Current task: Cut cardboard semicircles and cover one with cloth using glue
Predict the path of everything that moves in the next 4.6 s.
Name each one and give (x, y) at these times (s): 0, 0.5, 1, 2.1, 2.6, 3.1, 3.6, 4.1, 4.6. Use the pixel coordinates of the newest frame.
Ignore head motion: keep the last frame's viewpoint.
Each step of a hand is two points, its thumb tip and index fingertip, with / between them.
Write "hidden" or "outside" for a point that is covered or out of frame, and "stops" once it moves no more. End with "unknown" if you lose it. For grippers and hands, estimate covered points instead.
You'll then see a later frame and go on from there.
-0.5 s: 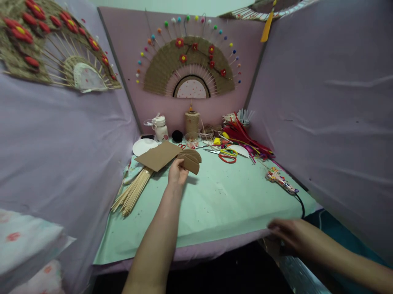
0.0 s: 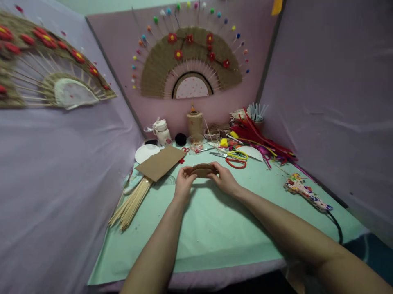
cardboard semicircle: (203, 167) (207, 176) (207, 177) (212, 183) (214, 182) (211, 172) stops
cardboard semicircle: (203, 172) (209, 180) (209, 181) (213, 186) (216, 185) (209, 190) (213, 196) stops
clear plastic protractor: (167, 180) (167, 180) (167, 180) (167, 180) (167, 180) (171, 183) (176, 185) (188, 182) (213, 192)
left hand: (197, 176)/(192, 168) (205, 184)/(207, 171) (204, 185)/(208, 174) (209, 192)/(210, 181) (203, 190)/(198, 169) (177, 186)/(179, 179) (181, 186)/(172, 181) (192, 179)/(194, 178) (208, 187)/(214, 184)
right hand: (207, 176)/(205, 170) (211, 182)/(207, 176) (210, 184)/(208, 167) (220, 190)/(214, 180) (224, 190)/(219, 178) (215, 197)/(213, 186) (222, 204)/(215, 187) (214, 185)/(213, 174) (205, 152)/(206, 148)

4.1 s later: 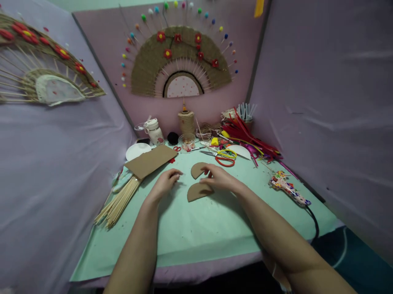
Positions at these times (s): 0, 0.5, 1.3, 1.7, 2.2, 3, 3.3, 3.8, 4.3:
clear plastic protractor: (176, 180) (198, 189) (198, 183) (198, 187) stops
red and silver pen: hidden hidden (213, 172) (209, 181) (207, 182) (211, 179) stops
left hand: (180, 177)/(183, 176) (195, 185)/(201, 181) (197, 184)/(202, 178) (197, 183)/(197, 179) (194, 199)/(199, 185) stops
right hand: (201, 182)/(201, 172) (195, 151)/(196, 147) (207, 172)/(207, 170) (207, 194)/(204, 184) (205, 193)/(204, 185) (211, 192)/(207, 184) stops

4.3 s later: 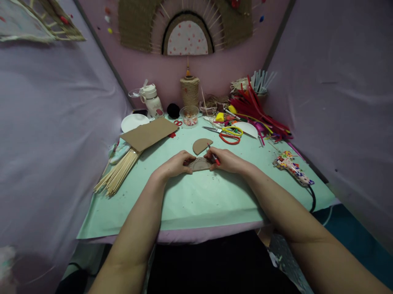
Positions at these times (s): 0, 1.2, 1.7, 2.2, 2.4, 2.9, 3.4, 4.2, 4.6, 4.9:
red and silver pen: (214, 154) (214, 156) (214, 156) (222, 150) (221, 149) (224, 147) (224, 169) (217, 178) stops
left hand: (192, 172)/(197, 160) (195, 165)/(201, 161) stops
right hand: (211, 168)/(208, 159) (211, 169)/(210, 160) (211, 168)/(210, 160) (217, 160)/(218, 153) (216, 161)/(218, 154) (214, 144)/(209, 148) (212, 170)/(210, 172) (209, 175)/(203, 173) stops

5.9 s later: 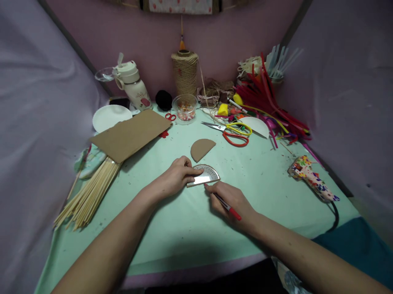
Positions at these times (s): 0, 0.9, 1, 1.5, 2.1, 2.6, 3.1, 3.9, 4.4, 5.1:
red and silver pen: (224, 204) (230, 173) (227, 166) (218, 168) (217, 170) (222, 163) (211, 141) (209, 147) stops
left hand: (196, 177)/(203, 174) (195, 177)/(204, 171) (195, 178)/(204, 171) (199, 177)/(203, 176) (200, 175)/(204, 175) (199, 185)/(205, 181) stops
right hand: (214, 194)/(207, 195) (218, 175)/(214, 174) (216, 172)/(214, 170) (208, 181)/(209, 169) (208, 180)/(208, 169) (210, 167)/(210, 163) (201, 147)/(202, 153) (201, 153)/(204, 158) stops

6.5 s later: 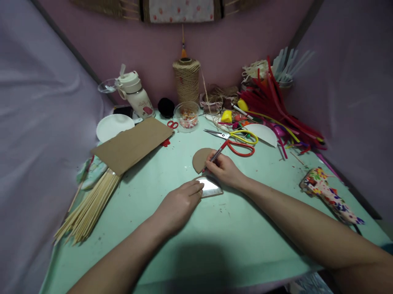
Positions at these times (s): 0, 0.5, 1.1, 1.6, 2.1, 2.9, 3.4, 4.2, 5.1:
clear plastic protractor: (208, 187) (208, 187) (204, 192) (203, 187) (205, 186) (202, 181) (193, 183) (194, 191) (196, 190)
red and silver pen: (216, 156) (216, 156) (235, 193) (235, 206) (233, 196) (232, 194) (227, 206) (226, 200) (225, 200)
left hand: (201, 197)/(206, 193) (204, 201)/(207, 191) (199, 201)/(201, 188) (197, 195)/(199, 181) (196, 196)/(198, 180) (194, 189)/(198, 172) (192, 191)/(195, 185) (196, 203)/(200, 183) (199, 203)/(202, 185)
right hand: (206, 161)/(209, 165) (207, 161)/(210, 164) (221, 195)/(216, 187) (225, 204)/(217, 201) (221, 198)/(216, 188) (220, 198)/(215, 185) (219, 208)/(212, 195) (218, 195)/(209, 188) (217, 196)/(211, 192)

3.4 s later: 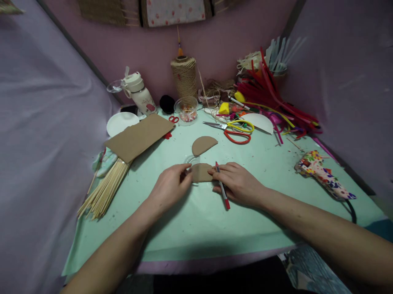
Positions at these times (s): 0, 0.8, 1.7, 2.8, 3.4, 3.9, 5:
clear plastic protractor: (192, 169) (194, 177) (196, 176) stops
left hand: (190, 174)/(194, 169) (195, 185)/(198, 168) (198, 185)/(201, 170) (198, 185)/(200, 170) (201, 181)/(201, 172) (199, 177)/(201, 172) (200, 177)/(200, 171)
right hand: (215, 188)/(209, 178) (215, 177)/(207, 172) stops

